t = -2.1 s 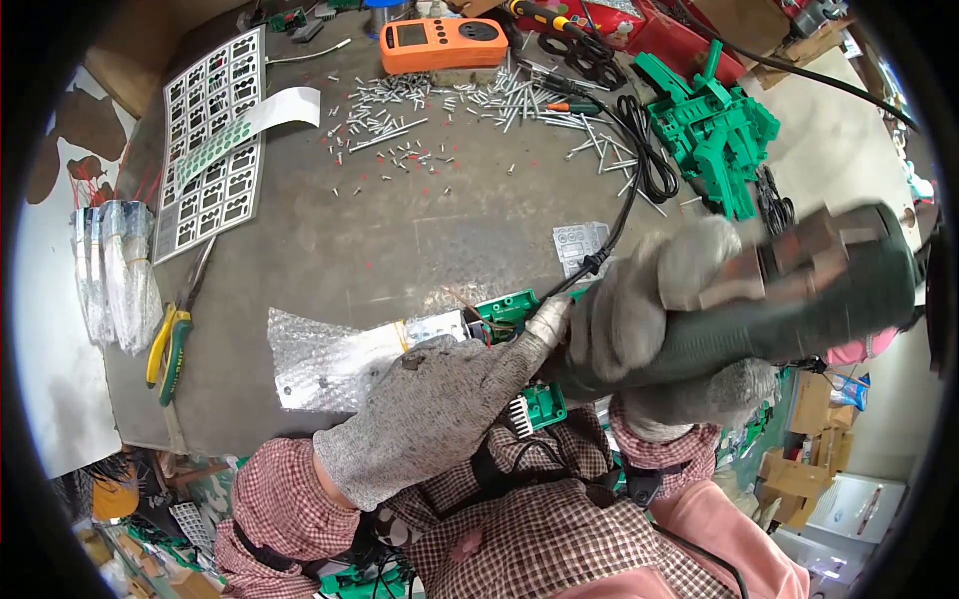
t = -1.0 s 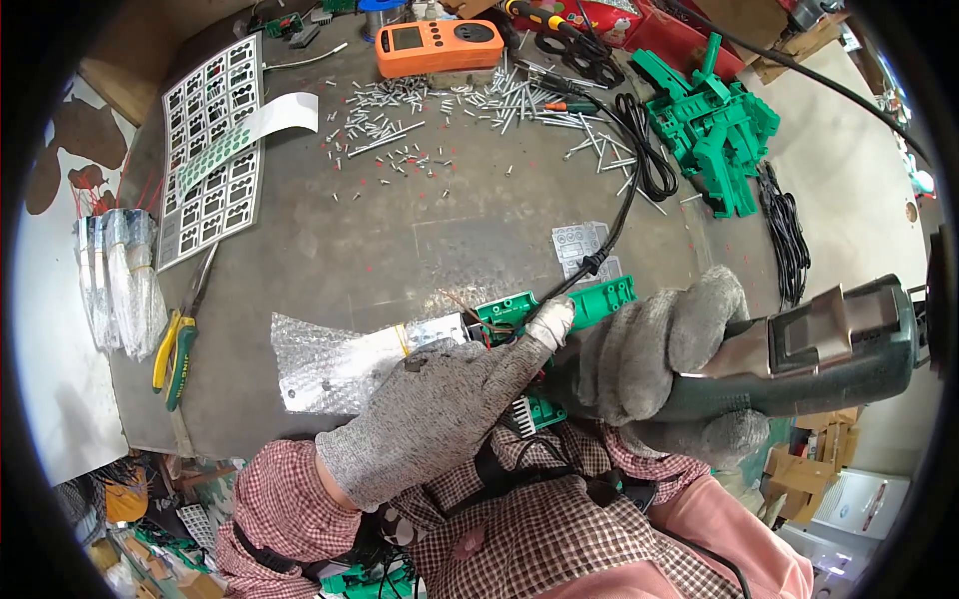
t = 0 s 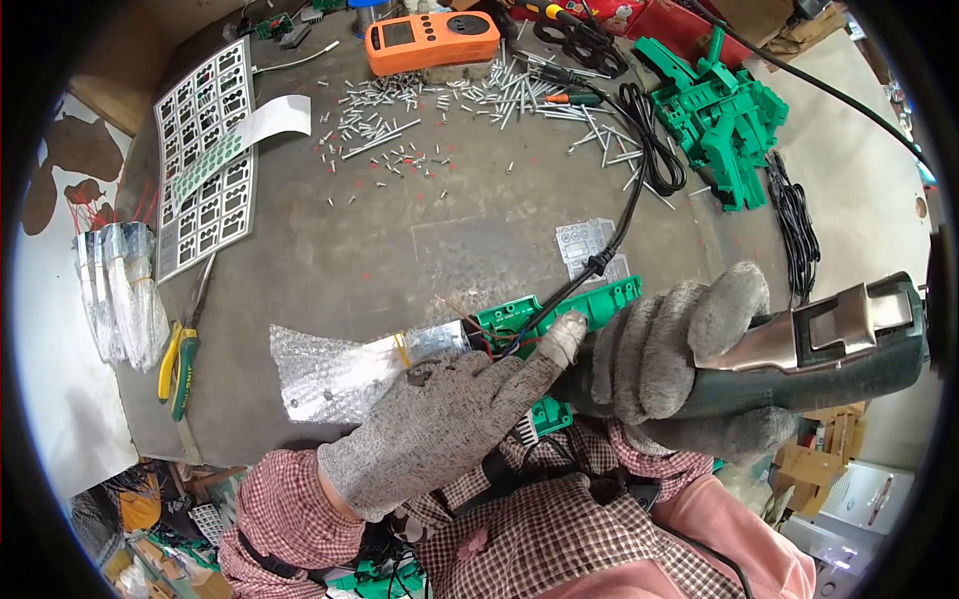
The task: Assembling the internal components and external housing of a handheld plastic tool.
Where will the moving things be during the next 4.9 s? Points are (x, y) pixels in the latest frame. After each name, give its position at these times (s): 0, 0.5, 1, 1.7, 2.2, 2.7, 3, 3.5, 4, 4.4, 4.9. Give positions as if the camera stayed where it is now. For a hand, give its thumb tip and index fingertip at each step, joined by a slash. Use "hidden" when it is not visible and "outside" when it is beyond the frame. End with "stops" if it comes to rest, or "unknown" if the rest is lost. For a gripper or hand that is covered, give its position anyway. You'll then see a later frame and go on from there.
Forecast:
dark green electric screwdriver: (754, 368) (756, 363) (753, 356) (754, 352) (762, 377) (747, 283) (659, 330) (608, 335) (782, 310) (797, 349) (773, 385)
green corded tool with wrapped metal plate: (508, 335) (510, 336) (511, 336) (509, 336) (511, 336) (525, 341) (536, 363) (520, 361) (509, 349) stops
left hand: (489, 407)/(559, 310) (507, 400)/(564, 308) (494, 408)/(566, 316) (497, 399)/(558, 326) (491, 403)/(544, 333) (513, 403)/(525, 360) (536, 356)/(540, 342) (520, 353)/(511, 345) (473, 418)/(524, 385) (492, 413)/(545, 369) (475, 417)/(543, 370)
right hand: (811, 395)/(710, 265) (811, 381)/(709, 264) (812, 361)/(709, 259) (818, 347)/(732, 264) (770, 342)/(643, 243) (797, 285)/(710, 216) (651, 364)/(603, 315) (577, 382)/(556, 315) (773, 298)/(762, 253) (816, 374)/(784, 260) (829, 432)/(817, 269)

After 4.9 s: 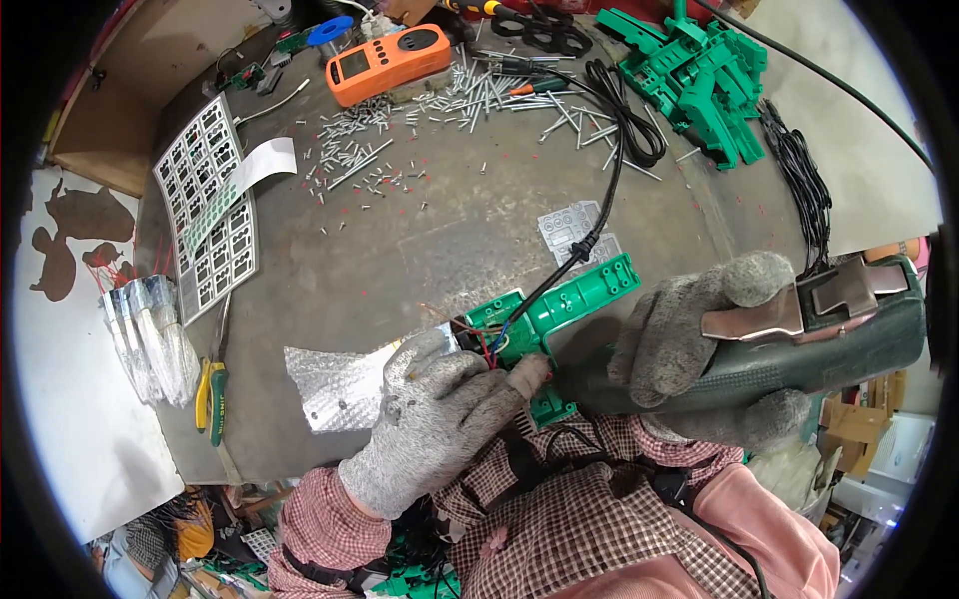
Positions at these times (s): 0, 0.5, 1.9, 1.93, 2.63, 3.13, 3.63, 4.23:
dark green electric screwdriver: (754, 353) (747, 354) (717, 231) (699, 236) (772, 235) (771, 276) stops
left hand: (480, 414)/(535, 361) (499, 410)/(544, 371) (464, 359)/(476, 313) (449, 334)/(449, 290) (502, 365)/(511, 315) (487, 397)/(516, 360) (483, 393)/(491, 366) (489, 386)/(494, 364)
right hand: (834, 402)/(786, 210) (807, 320)/(724, 168) (732, 226)/(641, 197) (732, 226)/(641, 197) (676, 293)/(700, 188) (701, 299)/(736, 233) (714, 304)/(735, 228) (690, 322)/(709, 233)

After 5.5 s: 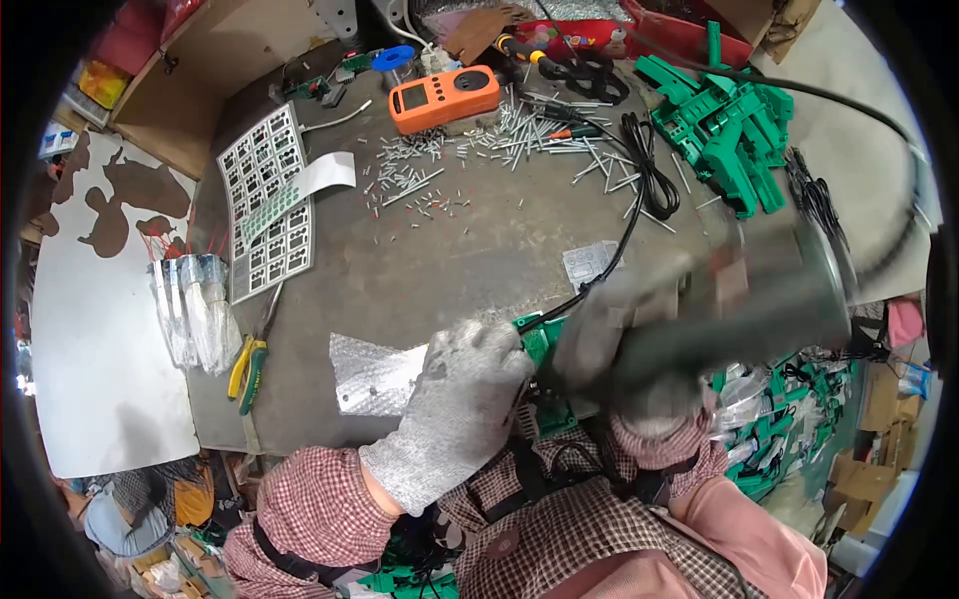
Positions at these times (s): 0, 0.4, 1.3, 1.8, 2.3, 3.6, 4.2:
dark green electric screwdriver: (719, 322) (736, 156) (641, 182) (755, 320) (708, 339) (744, 239) (750, 261)
green corded tool with wrapped metal plate: (524, 364) (506, 353) (506, 353) (521, 363) (524, 367) (512, 355) (512, 355)
left hand: (507, 398)/(526, 364) (593, 464)/(606, 416) (475, 289)/(471, 270) (520, 428)/(532, 301) (510, 435)/(540, 305) (467, 424)/(476, 333) (266, 240)/(251, 209)
right hand: (689, 376)/(620, 290) (736, 129)/(710, 74) (646, 172)/(628, 106) (777, 367)/(758, 217) (684, 384)/(678, 263) (745, 276)/(709, 227) (450, 202)/(424, 163)

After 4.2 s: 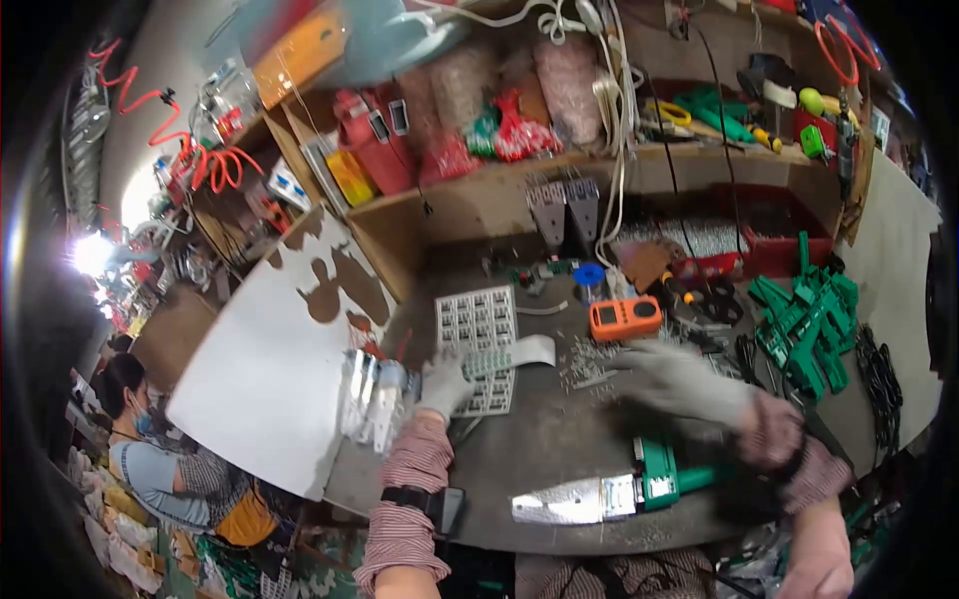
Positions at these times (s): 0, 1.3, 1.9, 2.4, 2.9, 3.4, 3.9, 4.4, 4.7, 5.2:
sheet of black and white labels: (477, 349) (462, 351) (496, 343) (510, 373) stops
left hand: (471, 373)/(466, 345) (496, 415)/(483, 382) (496, 378)/(485, 362) (616, 531)/(617, 468) (617, 535)/(616, 475) (616, 535)/(628, 478) (620, 529)/(638, 473) (614, 528)/(632, 475) (615, 528)/(632, 475) (628, 521)/(625, 466)
right hand: (635, 389)/(623, 360) (529, 407)/(515, 380) (536, 402)/(529, 374) (680, 479)/(683, 477) (676, 482)/(681, 482) (675, 485)/(681, 484) (683, 512)/(680, 482) (684, 514)/(672, 481) stops

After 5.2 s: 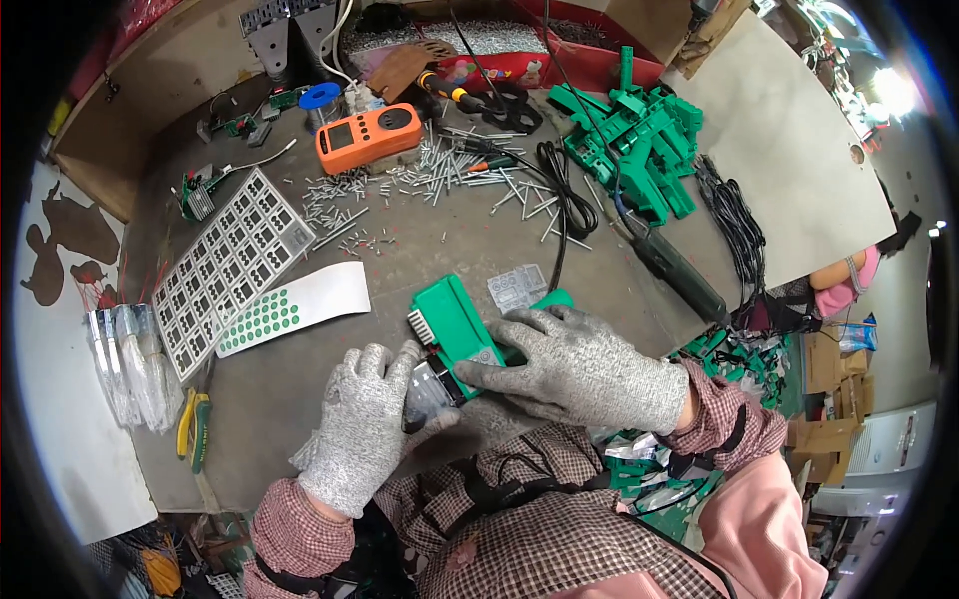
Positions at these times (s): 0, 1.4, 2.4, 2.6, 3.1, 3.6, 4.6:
dark green electric screwdriver: (679, 274) (660, 336) (634, 371) (637, 388) (631, 294) (695, 283) (695, 283)
green corded tool with wrapped metal plate: (462, 362) (474, 397) (476, 395) (472, 399) (469, 397) (432, 345) (434, 354)
small gray label sticker: (477, 370) hidden hidden hidden hidden (452, 359) hidden
left hand: (449, 421)/(411, 351) (472, 450)/(500, 330) (475, 460)/(486, 326) (477, 463)/(489, 329) (471, 452)/(486, 337) (365, 387)/(378, 328) (376, 407)/(381, 343)
right hand: (521, 396)/(475, 363) (762, 329)/(703, 268) (680, 419)/(623, 383) (676, 446)/(637, 405) (639, 320)/(577, 276) (572, 332)/(575, 275) (454, 380)/(453, 304)

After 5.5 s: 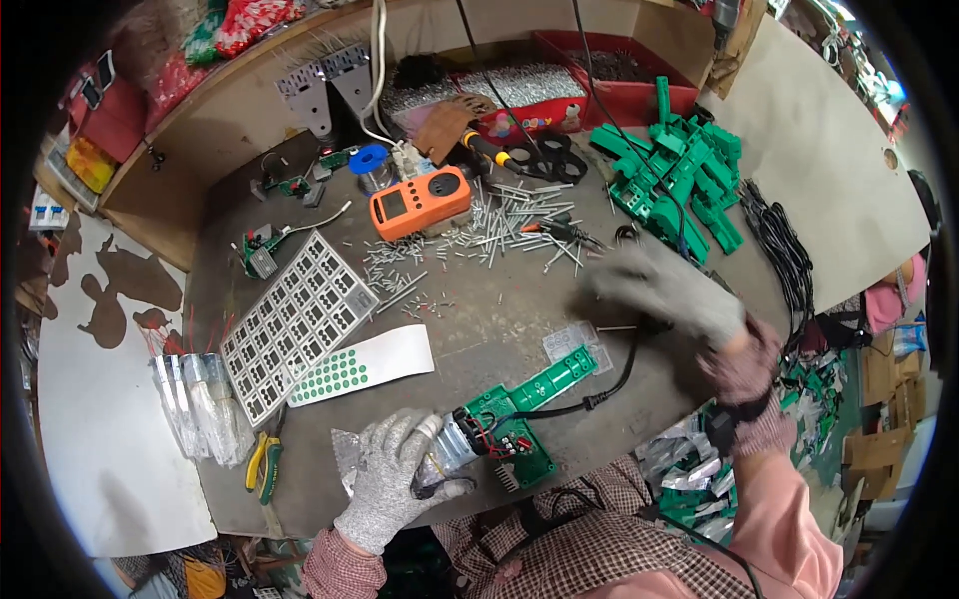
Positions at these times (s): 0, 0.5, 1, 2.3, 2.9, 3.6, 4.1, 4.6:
long silver screw: (616, 328) (616, 328) (616, 328) hidden (515, 376) (506, 378) (535, 394) hidden
left hand: (468, 491)/(436, 421) (517, 491)/(485, 387) (512, 473)/(486, 382) (513, 471)/(469, 365) (503, 460)/(468, 363) (520, 462)/(496, 386) (502, 462)/(497, 384) (502, 454)/(510, 390)
right hand: (615, 304)/(601, 281) (551, 215)/(535, 202) (545, 201)/(535, 186) (565, 380)/(549, 372) (536, 369)/(523, 360) (537, 363)/(519, 358) (577, 387)/(543, 384) (559, 419)/(532, 417)

